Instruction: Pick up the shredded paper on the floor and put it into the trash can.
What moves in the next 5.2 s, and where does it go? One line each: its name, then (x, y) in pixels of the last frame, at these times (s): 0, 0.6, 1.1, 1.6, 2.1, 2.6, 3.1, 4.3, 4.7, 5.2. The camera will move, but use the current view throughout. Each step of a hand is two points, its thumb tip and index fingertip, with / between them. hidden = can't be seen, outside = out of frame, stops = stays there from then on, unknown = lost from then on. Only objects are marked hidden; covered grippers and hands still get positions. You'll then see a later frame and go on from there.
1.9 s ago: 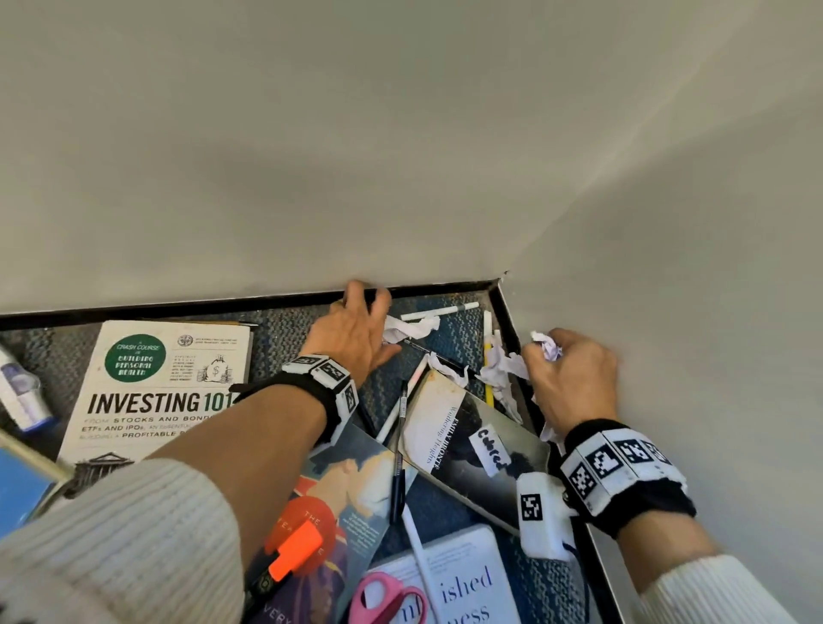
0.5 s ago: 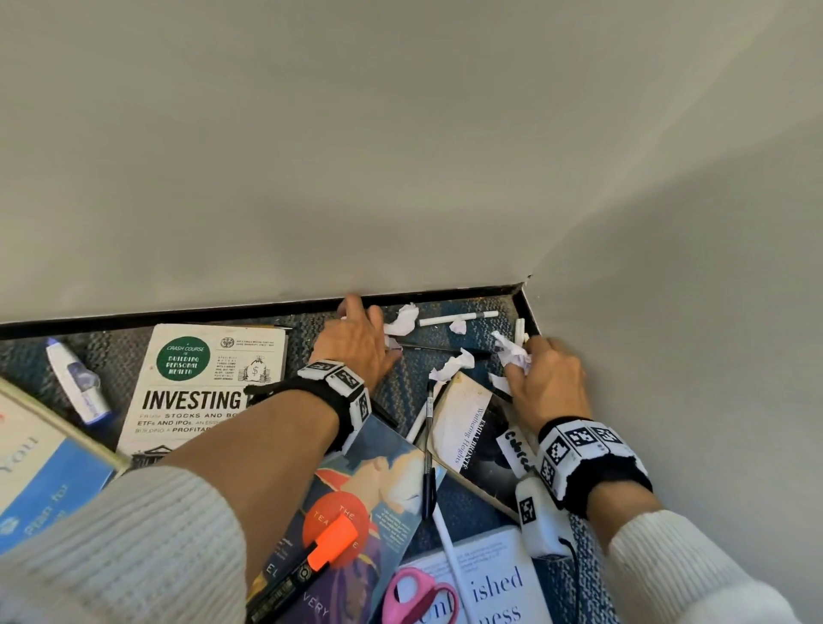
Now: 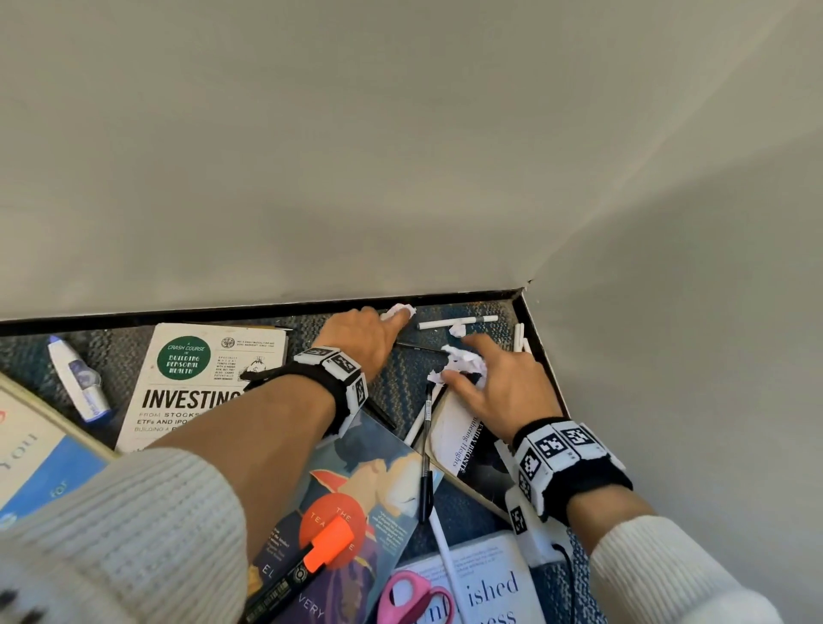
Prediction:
crumpled white paper scraps: (464, 364) (473, 352) (520, 361) (542, 408) (535, 389) (566, 421) (549, 437) hidden hidden hidden
left hand: (380, 330)/(405, 297) (373, 329)/(373, 319) (453, 330)/(463, 319) (423, 339)/(419, 335) (359, 316)/(343, 321) (383, 325)/(394, 302) (298, 317)/(282, 309) unknown
right hand: (446, 368)/(463, 345) (465, 362)/(488, 347) (514, 371)/(512, 372) (534, 416)/(538, 423) (518, 397)/(513, 405) (535, 415)/(550, 427) (525, 447)/(541, 448) unknown

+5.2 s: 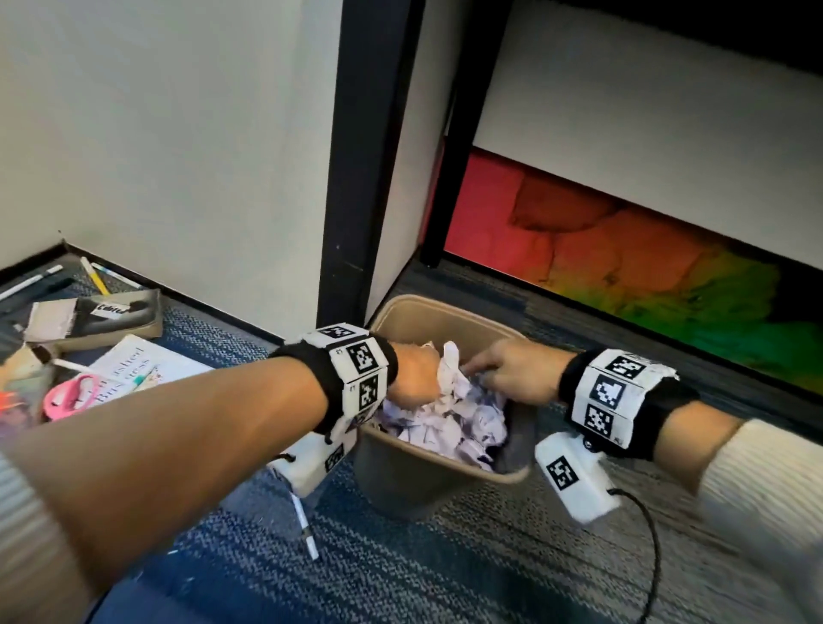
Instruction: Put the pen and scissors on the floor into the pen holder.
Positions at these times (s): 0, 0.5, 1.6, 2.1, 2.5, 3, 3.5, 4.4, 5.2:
blue plastic pen holder: (116, 482) (116, 482) (134, 439) outside outside outside (59, 452) outside outside
white pen with dark band: (304, 525) (304, 525) (207, 427) outside outside outside (29, 440) hidden hidden
plain white pen: (84, 369) (84, 369) (84, 369) (84, 369) (84, 369) (84, 369) (97, 390) outside hidden
white marker with teal cap: (145, 381) (145, 381) (145, 381) (145, 381) (145, 381) (145, 381) (115, 411) hidden outside
left hand: (440, 378)/(436, 367) (273, 317)/(266, 316) (109, 473)/(71, 419) outside outside outside (18, 481)/outside outside outside
right hand: (480, 377)/(454, 378) (284, 308)/(291, 304) (190, 419)/(172, 378) outside outside (102, 387)/(117, 373) (129, 377)/(118, 377) outside outside

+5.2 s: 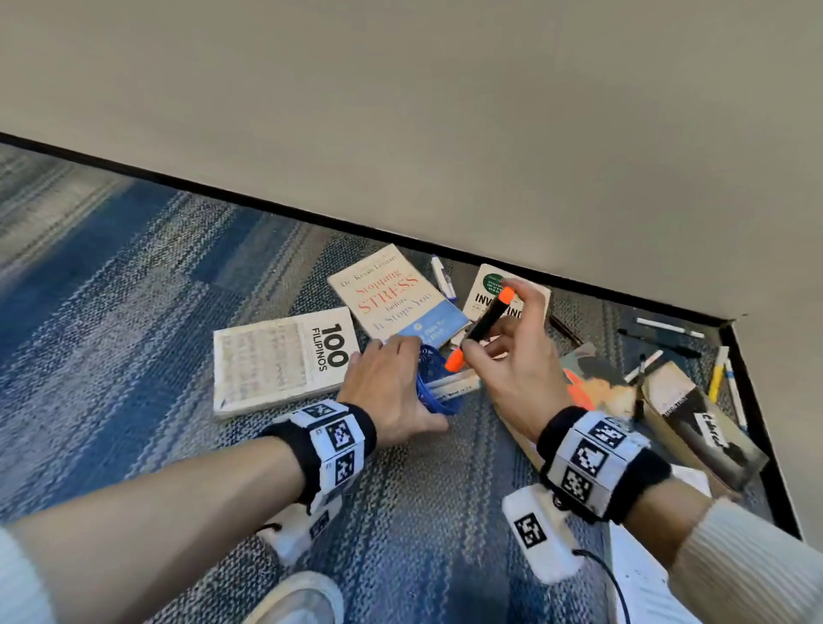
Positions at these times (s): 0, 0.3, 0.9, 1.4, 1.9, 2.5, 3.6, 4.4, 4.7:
blue plastic pen holder: (433, 383) (357, 360) (447, 353) (563, 425) (533, 438) (556, 424) (512, 329) (520, 319) (514, 321)
white marker with teal cap: (455, 387) (363, 347) (464, 344) (608, 425) (564, 436) hidden hidden hidden hidden
orange and black highlighter: (481, 328) (370, 366) (459, 363) (586, 437) (549, 452) (579, 446) hidden hidden hidden
pink highlighter: (407, 393) (407, 393) (569, 344) (578, 446) (543, 461) (570, 454) hidden hidden hidden
pink scissors: (609, 474) (609, 474) (609, 474) (609, 474) (619, 531) (584, 410) (539, 332) (544, 324) (540, 321)
clear pen with black cap: (647, 392) (647, 392) (647, 392) (647, 392) hidden hidden (589, 301) (546, 291) (553, 247)
black marker pen: (564, 331) (564, 331) (564, 331) (564, 331) (564, 331) (564, 331) (564, 331) (566, 320) (549, 345)
left hand: (453, 422)/(422, 356) (374, 395)/(340, 329) (459, 391)/(440, 321) (582, 473)/(568, 382) (531, 481)/(543, 398) (561, 476)/(582, 394) (527, 358)/(526, 303) (545, 345)/(527, 299) (539, 350)/(521, 291)
right hand: (466, 344)/(496, 288) (427, 316)/(430, 319) (592, 347)/(589, 349) (634, 501)/(625, 452) (653, 548)/(644, 543) (580, 413)/(591, 413) (586, 327)/(601, 329) (549, 295)/(558, 310) (541, 254)/(535, 273)

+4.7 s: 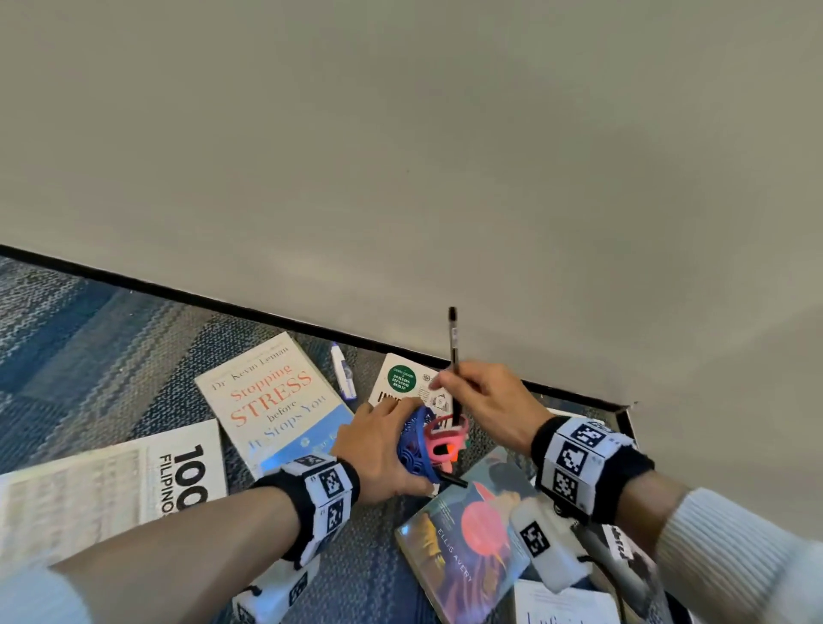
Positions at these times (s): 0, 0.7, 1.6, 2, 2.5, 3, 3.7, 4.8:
blue plastic pen holder: (414, 445) (295, 371) (483, 408) (495, 426) (492, 434) stops
pink scissors: (444, 440) (294, 318) (515, 400) (519, 411) (517, 437) stops
clear pen with black cap: (454, 363) (275, 306) (525, 375) (528, 393) (532, 413) stops
black marker pen: (451, 479) (326, 326) (536, 435) (544, 442) (537, 460) stops
white and blue correction tape: (343, 373) hidden (542, 406) hidden hidden hidden hidden hidden
white pen: (551, 467) (551, 467) (551, 467) (549, 471) (539, 476) (563, 463) (593, 447) (564, 394)
yellow pen with white cap: (619, 469) (619, 469) (619, 469) (619, 469) (619, 469) (619, 469) (603, 456) (574, 408)
white pen with blue band: (634, 486) (634, 486) (634, 486) (634, 486) (634, 486) hidden hidden (577, 402)
white pen with grey band: (573, 414) (573, 414) (573, 414) (573, 414) (573, 414) (573, 414) (573, 414) (568, 386)
black ballpoint pen: (566, 431) (566, 431) (566, 431) (566, 431) (566, 431) (566, 431) (566, 431) (582, 393)
left hand: (439, 489)/(423, 403) (325, 364)/(289, 324) (523, 444)/(502, 388) (527, 466)/(513, 405) (515, 479)/(501, 403) (517, 475)/(503, 402) stops
right hand: (440, 374)/(435, 391) (333, 390)/(335, 380) (551, 414)/(539, 386) (559, 474)/(548, 459) (547, 477)/(549, 459) (631, 428)/(624, 432) (607, 460)/(620, 457) (568, 416)/(581, 412)

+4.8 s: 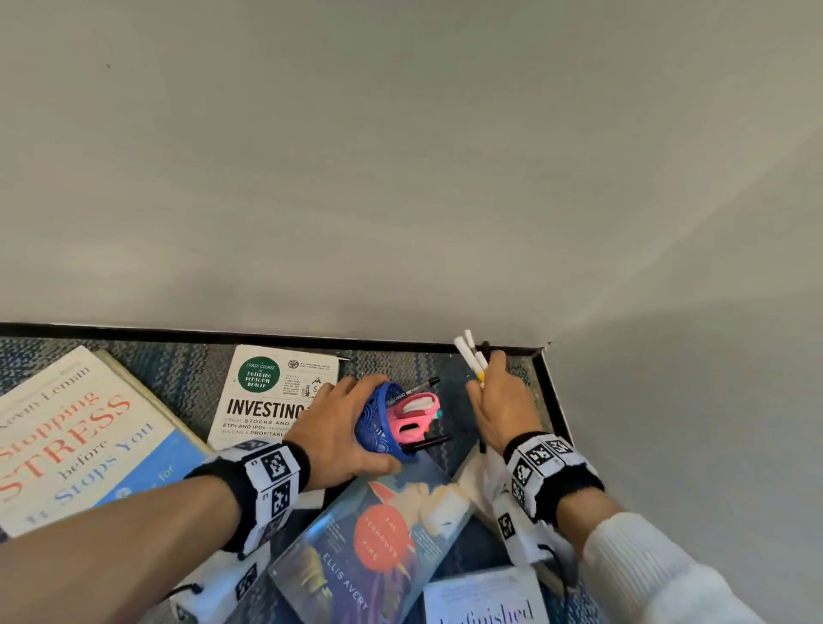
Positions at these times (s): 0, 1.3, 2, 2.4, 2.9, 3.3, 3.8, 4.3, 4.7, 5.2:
blue plastic pen holder: (377, 423) (238, 467) (243, 467) (250, 469) (256, 471) (262, 467) (281, 483) (252, 405) (243, 407) (276, 421)
pink scissors: (413, 417) (295, 460) (295, 460) (293, 423) (298, 459) (319, 437) (322, 476) (293, 385) (285, 381) (318, 404)
black marker pen: (426, 444) (320, 477) (324, 477) hidden hidden hidden hidden (314, 403) (307, 393) (338, 421)
white pen: (467, 354) hidden hidden (281, 389) (299, 396) (313, 401) hidden hidden hidden hidden
yellow pen with white cap: (477, 369) (240, 463) (257, 457) (248, 464) (258, 479) (262, 483) (259, 426) (256, 380) (246, 371) (290, 402)
white pen with blue band: (481, 360) hidden hidden (384, 313) (348, 387) (272, 417) (258, 389) (245, 364) (230, 365) (276, 374)
white pen with grey band: (471, 344) hidden (287, 408) (256, 397) hidden hidden hidden (274, 355) (260, 355) (303, 370)
left hand: (402, 471)/(391, 378) (277, 520)/(274, 409) (286, 520)/(286, 396) (283, 502)/(274, 394) (303, 503)/(289, 406) (304, 513)/(298, 403) (315, 537)/(315, 422) (292, 434)/(268, 367) (289, 430)/(259, 360) (309, 457)/(293, 377)
right hand: (472, 379)/(487, 371) (325, 418)/(296, 395) (293, 443)/(262, 362) (346, 291)/(378, 280) (269, 429)/(255, 376) (290, 496)/(312, 321) (280, 440)/(289, 413) (367, 375)/(356, 359) (342, 372)/(334, 361) (457, 442)/(457, 419)

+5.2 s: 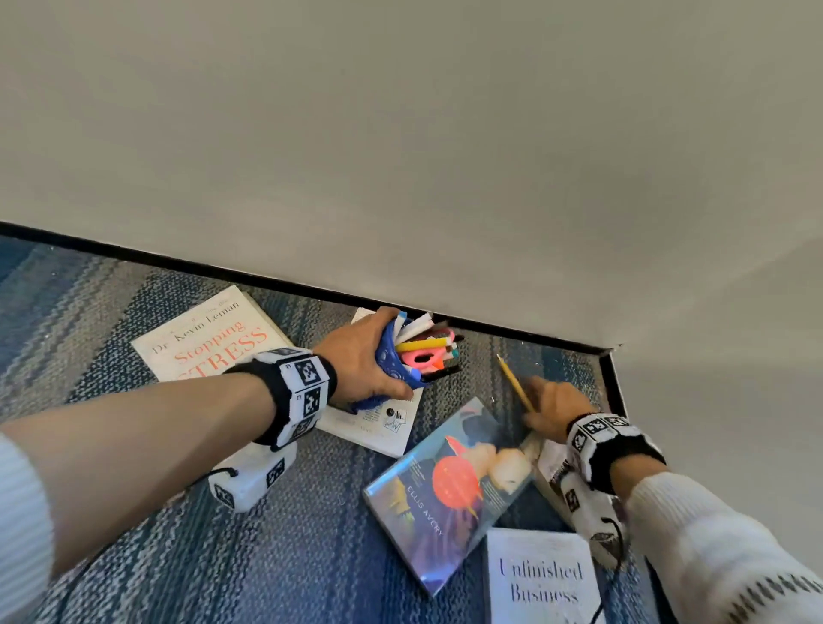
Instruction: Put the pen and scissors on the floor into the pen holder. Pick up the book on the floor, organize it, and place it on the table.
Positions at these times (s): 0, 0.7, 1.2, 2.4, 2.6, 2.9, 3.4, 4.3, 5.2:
blue plastic pen holder: (391, 364) (464, 389) (439, 286) hidden hidden hidden hidden hidden hidden
pink scissors: (426, 356) (505, 396) (498, 256) hidden hidden hidden hidden hidden hidden
black marker pen: (441, 373) (518, 410) (503, 301) hidden hidden hidden hidden hidden hidden
yellow pen with white cap: (422, 344) (461, 293) (504, 238) hidden hidden hidden hidden hidden hidden
white pen with blue band: (399, 325) (477, 347) (442, 240) hidden hidden hidden hidden hidden hidden
white pen with grey band: (415, 327) (443, 274) (473, 217) hidden hidden hidden hidden hidden hidden
yellow wooden pencil: (516, 383) (513, 366) (466, 252) hidden hidden hidden hidden hidden hidden
left hand: (416, 396)/(406, 332) (491, 430)/(477, 354) (474, 333)/(449, 245) unknown
right hand: (527, 417)/(528, 399) (510, 347)/(529, 335) (551, 303)/(549, 280) unknown

